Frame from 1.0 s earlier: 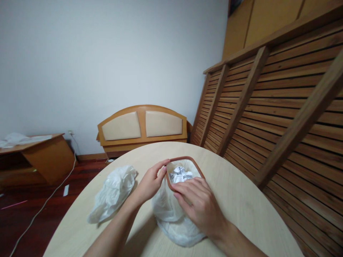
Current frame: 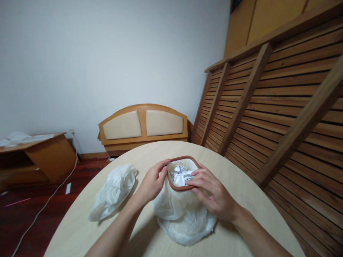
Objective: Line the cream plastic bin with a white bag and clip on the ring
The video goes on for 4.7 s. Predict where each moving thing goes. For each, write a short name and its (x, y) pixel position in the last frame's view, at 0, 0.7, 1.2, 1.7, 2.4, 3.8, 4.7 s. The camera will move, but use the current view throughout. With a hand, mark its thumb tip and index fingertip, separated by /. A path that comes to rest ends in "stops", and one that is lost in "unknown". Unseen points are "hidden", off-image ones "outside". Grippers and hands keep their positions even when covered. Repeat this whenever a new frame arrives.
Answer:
cream plastic bin: (183, 197) (182, 195) (183, 197) (185, 197) (182, 192) (131, 151) (129, 155)
brown plastic ring: (185, 173) (184, 173) (186, 175) (186, 176) (181, 169) (125, 139) (127, 145)
white plastic liner bag: (183, 216) (183, 215) (184, 215) (185, 215) (185, 208) (133, 156) (132, 160)
left hand: (167, 167)/(171, 162) (166, 168)/(171, 162) (169, 173)/(174, 162) (171, 173)/(176, 162) (186, 186)/(189, 182) (127, 148)/(129, 145) (123, 186)/(126, 172)
right hand: (192, 189)/(185, 185) (191, 192)/(183, 189) (189, 185)/(184, 165) (192, 183)/(185, 160) (192, 190)/(192, 162) unknown

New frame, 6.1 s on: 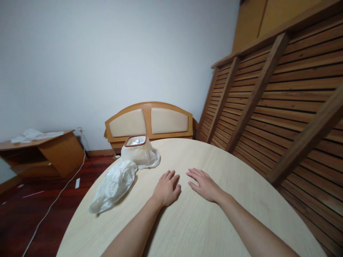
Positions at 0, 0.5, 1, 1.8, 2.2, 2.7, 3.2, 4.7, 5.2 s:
cream plastic bin: (138, 151) (138, 151) (138, 151) (138, 151) (138, 151) (140, 151) (146, 151) (175, 168) (179, 170)
brown plastic ring: (136, 141) (136, 141) (136, 141) (136, 141) (136, 141) (136, 141) (143, 142) (173, 154) (177, 156)
white plastic liner bag: (141, 156) (141, 156) (141, 156) (141, 156) (141, 156) (146, 157) (152, 156) (181, 180) (185, 182)
left hand: (179, 185)/(179, 176) (182, 185)/(181, 174) (179, 185)/(180, 175) (178, 185)/(179, 176) (177, 183)/(178, 174) (148, 147)/(149, 140) (150, 147)/(151, 144) (180, 164)/(181, 163) (185, 169)/(187, 167)

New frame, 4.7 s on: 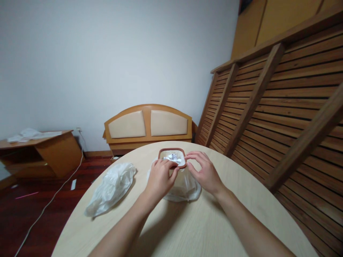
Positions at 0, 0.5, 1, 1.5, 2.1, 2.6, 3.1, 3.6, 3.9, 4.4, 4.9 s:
cream plastic bin: (174, 172) (179, 173) (186, 179) (188, 186) (187, 193) (189, 190) (184, 181) stops
brown plastic ring: (172, 158) (177, 159) (186, 163) (188, 170) (188, 175) (189, 171) (182, 165) stops
white plastic liner bag: (179, 183) (184, 186) (190, 191) (190, 199) (189, 207) (192, 203) (188, 195) stops
left hand: (178, 168)/(180, 167) (183, 173)/(186, 171) (187, 177)/(189, 176) (178, 164)/(181, 162) (175, 163)/(178, 161) (191, 188)/(189, 189) (185, 179)/(185, 180) (185, 181)/(183, 181) (187, 181)/(184, 180) (186, 179)/(188, 181) (184, 178)/(189, 179)
right hand: (188, 161)/(184, 159) (187, 171)/(185, 171) (192, 172)/(190, 166) (193, 162)/(190, 155) (193, 162)/(190, 159) (193, 161)/(190, 163) (190, 178)/(186, 179) (189, 178)/(188, 181) (190, 178)/(189, 181) (189, 180)/(189, 180) (189, 180)/(189, 180)

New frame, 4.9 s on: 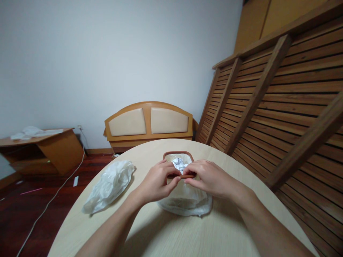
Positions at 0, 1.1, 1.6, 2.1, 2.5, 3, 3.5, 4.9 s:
right hand: (185, 180)/(184, 179) (186, 181)/(185, 178) (185, 180)/(185, 178) (186, 177)/(182, 177) (186, 176)/(181, 175) (186, 176)/(182, 174) (186, 176)/(183, 175) (187, 179)/(190, 146)

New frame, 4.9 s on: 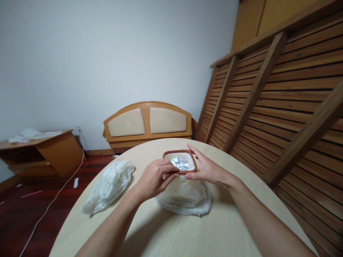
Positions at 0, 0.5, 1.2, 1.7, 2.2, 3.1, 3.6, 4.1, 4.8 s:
brown plastic ring: (180, 161) (180, 161) (182, 162) (184, 160) (199, 151) (207, 164) (208, 166) (214, 164) (220, 158)
right hand: (184, 177)/(187, 144) (184, 176)/(186, 145) (186, 179)/(187, 143) (185, 180)/(183, 146) (197, 161)/(198, 144) (202, 170)/(210, 162) (210, 179)/(210, 169) (210, 169)/(206, 170) (210, 167)/(208, 163)

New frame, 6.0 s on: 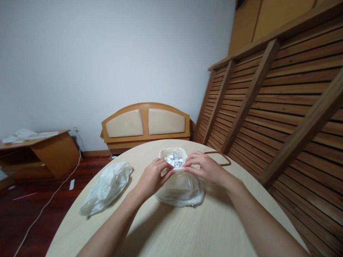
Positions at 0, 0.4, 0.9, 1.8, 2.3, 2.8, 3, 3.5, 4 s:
white plastic liner bag: (179, 186) (181, 185) (179, 180) (177, 180) (171, 175) (169, 175) (169, 174) (170, 173) (172, 170)
left hand: (174, 172)/(173, 172) (167, 174)/(167, 160) (163, 185)/(161, 177) (172, 198)/(177, 196) (163, 190)/(167, 191) (162, 189)/(165, 190) (161, 189)/(165, 189) (164, 188)/(165, 184) (155, 177)/(155, 178)
right hand: (183, 169)/(181, 169) (186, 169)/(184, 167) (188, 165)/(186, 165) (185, 165)/(183, 165) (177, 191)/(179, 190) (179, 189)/(178, 193) (181, 186)/(180, 191) (181, 179)/(179, 182) (184, 166)/(180, 166)

